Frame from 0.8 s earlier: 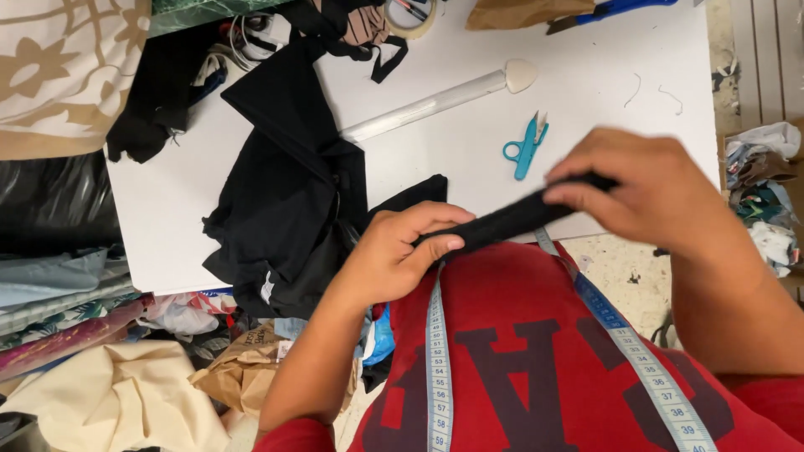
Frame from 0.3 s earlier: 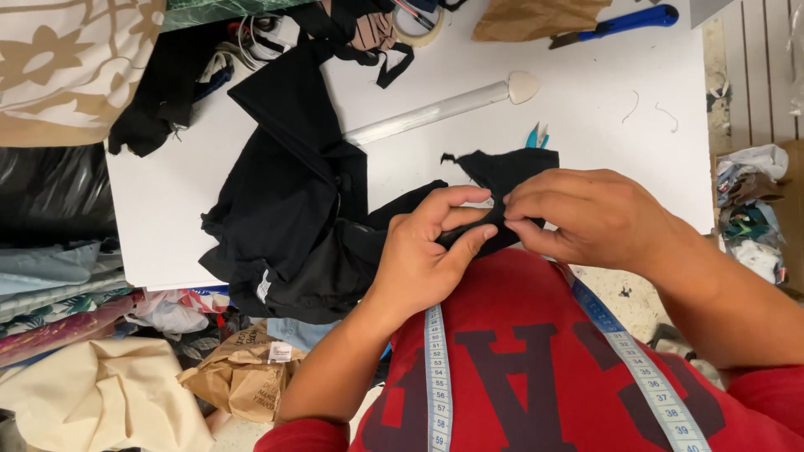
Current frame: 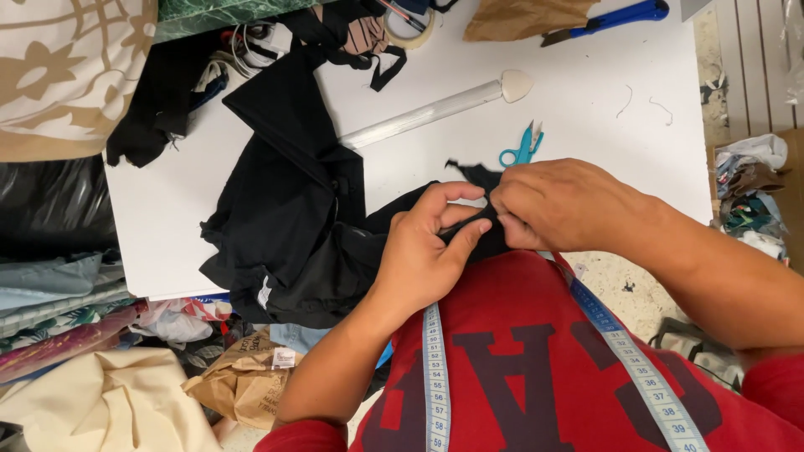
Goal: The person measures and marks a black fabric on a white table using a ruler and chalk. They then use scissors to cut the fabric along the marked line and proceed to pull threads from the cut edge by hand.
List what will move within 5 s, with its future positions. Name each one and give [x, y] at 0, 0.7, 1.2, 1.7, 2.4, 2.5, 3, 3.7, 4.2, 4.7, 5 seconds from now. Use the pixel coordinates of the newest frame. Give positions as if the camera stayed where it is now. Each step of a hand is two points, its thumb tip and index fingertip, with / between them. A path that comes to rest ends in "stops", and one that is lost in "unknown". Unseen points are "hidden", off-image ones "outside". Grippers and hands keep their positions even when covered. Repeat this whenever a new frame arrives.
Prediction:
left hand: [480, 227]/[479, 197] [479, 232]/[479, 200] [471, 234]/[468, 204] [468, 232]/[473, 208] [469, 233]/[464, 228] [470, 235]/[462, 228] [442, 226]/[454, 234] [435, 238]/[448, 254] [432, 229]/[425, 249] [441, 198]/[447, 213] [477, 245]/[463, 256]
right hand: [500, 213]/[517, 204] [502, 222]/[514, 219] [579, 148]/[582, 152] [512, 215]/[507, 217] [558, 153]/[561, 149] [559, 181]/[557, 181] [511, 238]/[532, 226] [492, 245]/[501, 254] [493, 207]/[497, 209] [483, 220]/[484, 193] [576, 173]/[563, 162]

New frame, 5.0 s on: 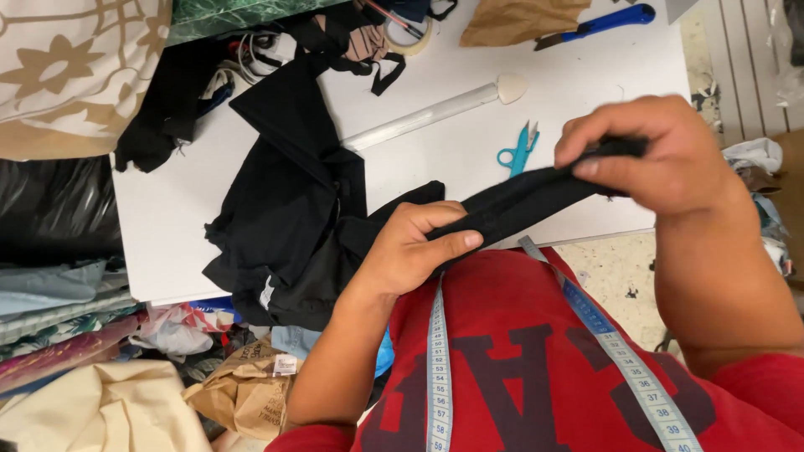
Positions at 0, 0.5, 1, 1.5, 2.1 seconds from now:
left hand: [480, 234]/[466, 246] [467, 213]/[452, 236] [473, 217]/[486, 230] [471, 214]/[455, 251] [475, 212]/[469, 249]
right hand: [573, 164]/[560, 154] [513, 177]/[510, 182] [507, 215]/[509, 219] [522, 217]/[529, 215] [514, 208]/[520, 213]

